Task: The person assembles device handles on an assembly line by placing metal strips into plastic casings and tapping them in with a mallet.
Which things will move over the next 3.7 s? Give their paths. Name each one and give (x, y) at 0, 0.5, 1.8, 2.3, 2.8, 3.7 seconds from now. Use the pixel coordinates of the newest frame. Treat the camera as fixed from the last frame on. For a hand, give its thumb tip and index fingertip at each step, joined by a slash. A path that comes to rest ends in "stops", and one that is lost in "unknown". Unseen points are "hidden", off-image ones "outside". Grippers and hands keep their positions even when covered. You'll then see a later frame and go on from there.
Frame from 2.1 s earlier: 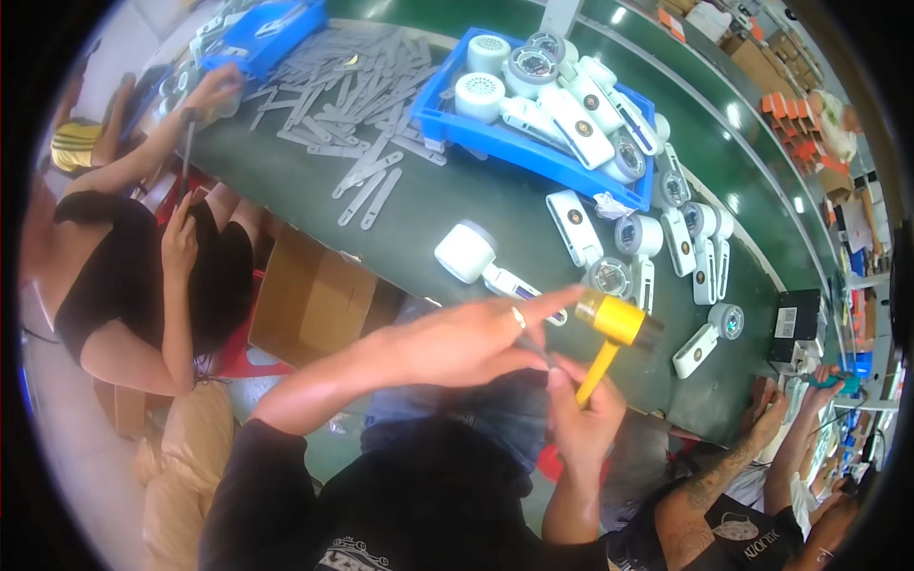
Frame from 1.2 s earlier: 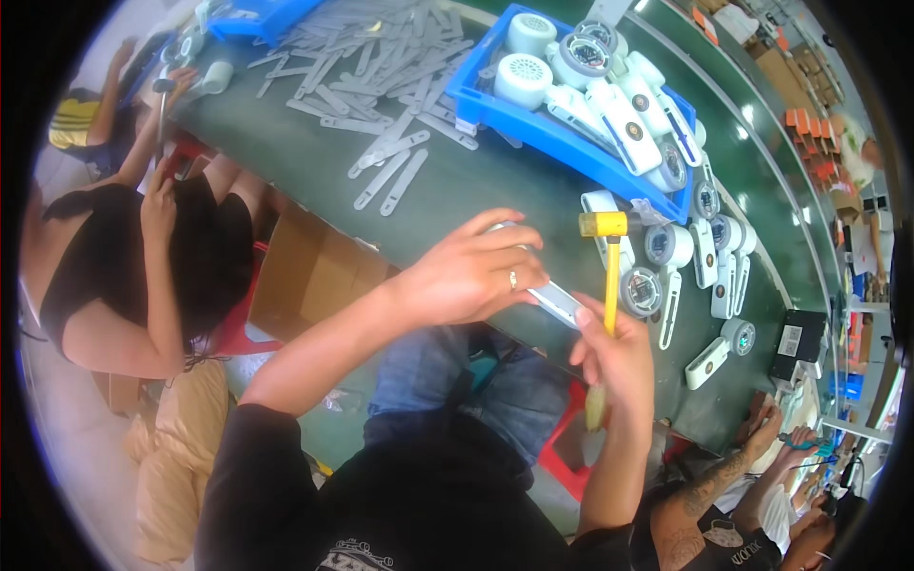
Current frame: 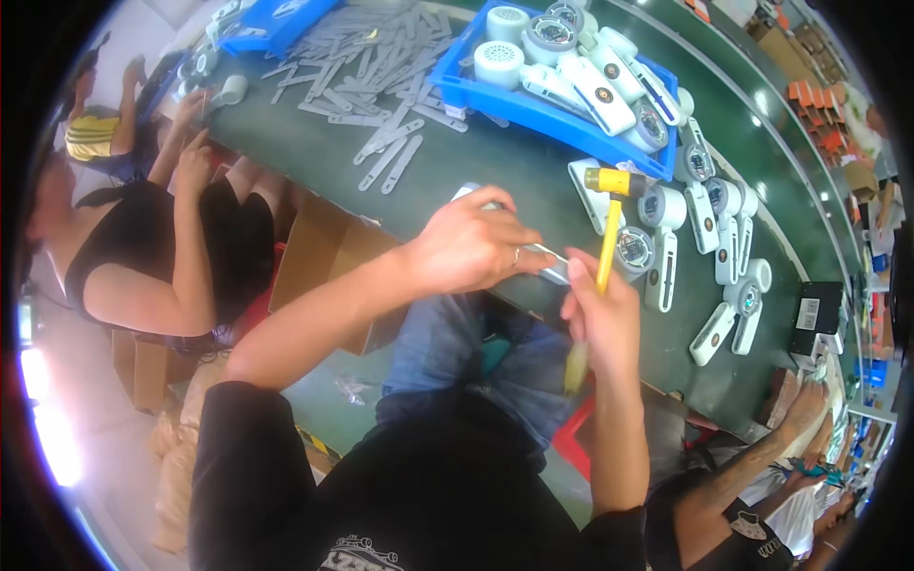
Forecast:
yellow mallet: (611, 228) (613, 310) (577, 277) (568, 256) (519, 256) (572, 243)
white handheld fan: (514, 240) (514, 240) (524, 218) (526, 221) (520, 228) (530, 210)
gray metal strip: (547, 264) (553, 265) (494, 228) (499, 227) (488, 231) hidden
left hand: (528, 267)/(543, 257) (534, 267)/(547, 258) (480, 254)/(461, 171) (483, 248)/(449, 148) (490, 249)/(449, 149) (539, 278)/(495, 210)
right hand: (575, 265)/(569, 252) (595, 373)/(615, 330) (577, 349)/(590, 304) (551, 320)/(559, 277) (538, 342)/(553, 290) (542, 293)/(549, 280)

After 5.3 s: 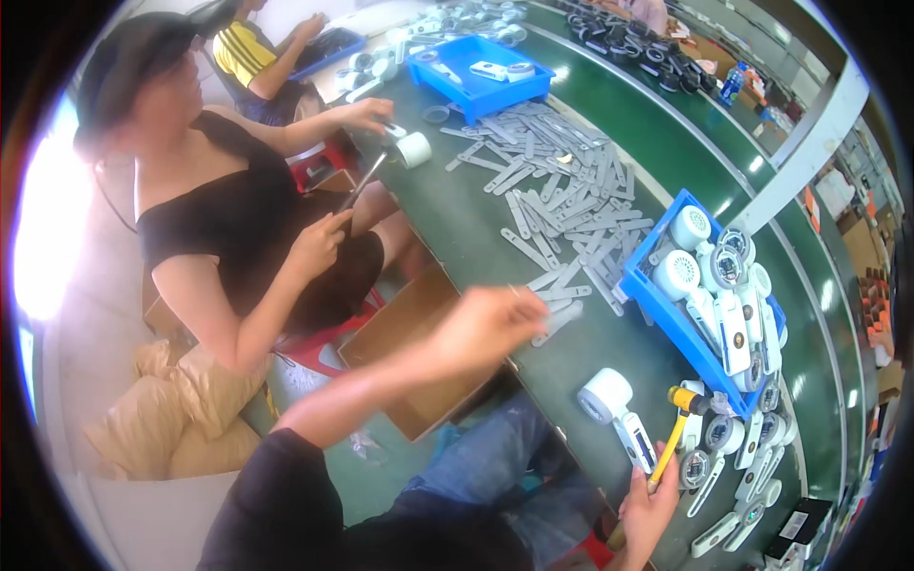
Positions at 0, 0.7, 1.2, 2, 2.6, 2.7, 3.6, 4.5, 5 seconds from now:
yellow mallet: (674, 433) (666, 435) (679, 493) (676, 489) (682, 495) (682, 489) (681, 477) (683, 474) (689, 480)
gray metal strip: hidden hidden (639, 474) (624, 474) (558, 445) (552, 435) (565, 360) (457, 199) (459, 198)
left hand: (540, 323)/(538, 315) (544, 271)/(544, 268) (620, 486)/(627, 472) (615, 482)/(615, 468) (556, 455)/(557, 442) (549, 448)/(550, 435) (554, 365)/(553, 351) (466, 211)/(451, 216) (546, 338)/(542, 326)
right hand: (639, 471)/(661, 445) (632, 471)/(655, 444) (618, 502)/(634, 485) (613, 501)/(630, 480) (625, 503)/(644, 477) (626, 500)/(644, 475) (633, 487)/(642, 467) (635, 485)/(644, 466) (640, 489)/(647, 470)

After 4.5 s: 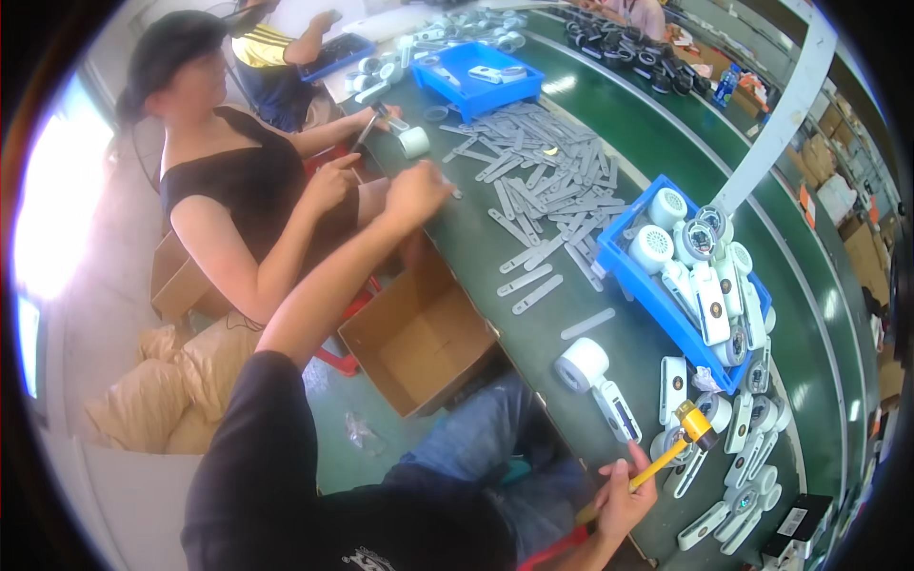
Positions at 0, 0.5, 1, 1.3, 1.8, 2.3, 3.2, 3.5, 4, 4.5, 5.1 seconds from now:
yellow mallet: (670, 453) (675, 457) (688, 462) (683, 417) (673, 406) (654, 410) (636, 464) (621, 466) (621, 463) (622, 448) (673, 456)
white handheld fan: (597, 384) (597, 384) (597, 384) (604, 387) (601, 392) (587, 389) (595, 397) (597, 398) (593, 395) (589, 385) (647, 310)
gray metal strip: (537, 294) (553, 297) (619, 439) (620, 410) (616, 416) (604, 409) (612, 419) (615, 419) (609, 414) (604, 406) (628, 369)
left hand: (458, 198)/(444, 203) (526, 307)/(522, 296) (600, 421)/(618, 393) (600, 412)/(628, 373) (588, 414)/(600, 394) (577, 409)/(587, 390) (584, 411)/(602, 408) (588, 410)/(607, 407) (587, 402)/(638, 378) (584, 398)/(630, 360) (659, 311)/(656, 278)
right hand: (620, 462)/(630, 443) (625, 466)/(633, 447) (630, 465)/(631, 453) (634, 434)/(635, 422) (624, 436)/(625, 421) (614, 429)/(604, 419) (612, 508)/(629, 480) (600, 512)/(626, 481) (599, 502)/(627, 473) (600, 489)/(619, 460) (632, 481)/(660, 456)

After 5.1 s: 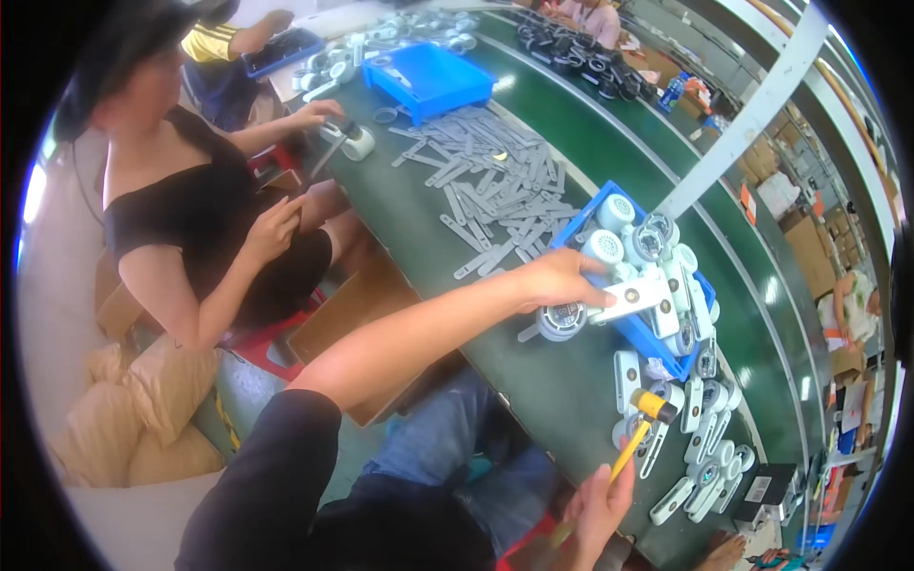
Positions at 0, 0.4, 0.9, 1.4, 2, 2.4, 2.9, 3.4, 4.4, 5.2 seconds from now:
yellow mallet: (636, 438) (638, 413) (610, 405) (587, 434) (598, 442) (669, 505) (663, 442) (613, 403) (653, 443) (658, 442)
white handheld fan: (600, 307) (564, 363) (532, 308) (589, 142) stops
white handheld fan: (627, 400) (627, 400) (627, 400) (627, 400) (627, 400) (627, 400) (603, 408) (558, 396) stops
gray metal strip: (585, 363) (599, 335) hidden hidden hidden hidden hidden hidden hidden hidden
left hand: (612, 308)/(605, 276) (576, 328)/(601, 350) (535, 273)/(542, 284) (591, 151)/(590, 137) (579, 138)/(577, 122) (600, 401)/(636, 386) (584, 428)/(584, 398) (542, 430)/(558, 398) (494, 299)/(492, 284) (507, 288)/(502, 280)
right hand: (601, 465)/(622, 440) (590, 438)/(605, 413) (576, 427)/(582, 407) (551, 455)/(563, 433) (559, 449)/(566, 431) (625, 500)/(631, 492) (584, 478)/(606, 462) (578, 434)/(587, 416) (603, 451)/(614, 433) (610, 451)/(619, 433)

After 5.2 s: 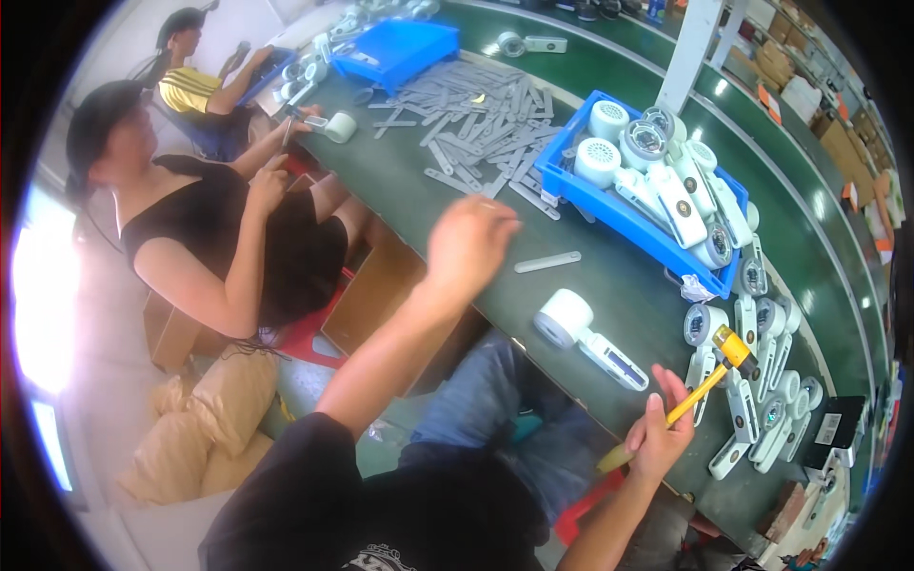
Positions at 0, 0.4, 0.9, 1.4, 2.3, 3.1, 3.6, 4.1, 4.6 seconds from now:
yellow mallet: (710, 381) (719, 401) (681, 410) (666, 347) (664, 349) (645, 418) (671, 435) (663, 413) (635, 348)
white handheld fan: (587, 338) (587, 338) (587, 338) (598, 346) (598, 346) (598, 342) (601, 342) (618, 322) (614, 318)
gray metal strip: hidden (485, 235) (612, 397) (617, 365) (621, 370) (624, 370) (627, 371) (590, 332) (594, 320)
left hand: (509, 228)/(504, 221) (469, 239)/(465, 227) (596, 385)/(615, 361) (594, 365)/(607, 337) (600, 367)/(617, 363) (603, 369)/(620, 363) (603, 370)/(621, 362) (584, 344)/(610, 326) (568, 340)/(583, 322)
right hand: (655, 397)/(665, 374) (676, 405)/(675, 387) (627, 418)/(632, 404) (635, 380)/(635, 366) (636, 371)/(623, 362) (627, 467)/(653, 430) (627, 466)/(649, 430) (646, 454)/(667, 416) (618, 393)/(644, 351)

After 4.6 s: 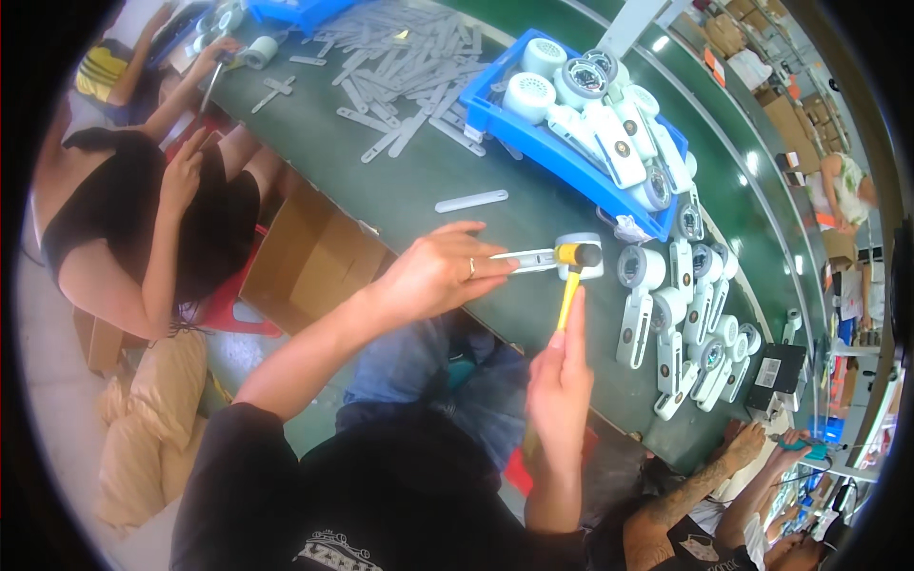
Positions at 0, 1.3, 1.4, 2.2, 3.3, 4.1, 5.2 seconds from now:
yellow mallet: (570, 290) (595, 327) (593, 324) (613, 312) (579, 292) (585, 304) (622, 353)
white handheld fan: (546, 258) (554, 268) (556, 269) (511, 285) (518, 286) (518, 290) (517, 277)
gray metal strip: (471, 201) (471, 201) (471, 201) (467, 196) (472, 208) (472, 208) (554, 339)
gray metal strip: (524, 261) (523, 282) (527, 285) hidden hidden hidden hidden
left hand: (497, 283)/(513, 264) (512, 307)/(500, 216) (518, 312)/(503, 222) (442, 207)/(441, 197) (535, 322)/(544, 311) (532, 324)/(538, 303) (550, 349)/(544, 301)
right hand: (555, 336)/(580, 293) (539, 351)/(567, 322) (541, 348)/(562, 323) (567, 338)/(583, 313) (566, 325)/(569, 315) (567, 343)/(570, 325) (561, 366)/(563, 346)

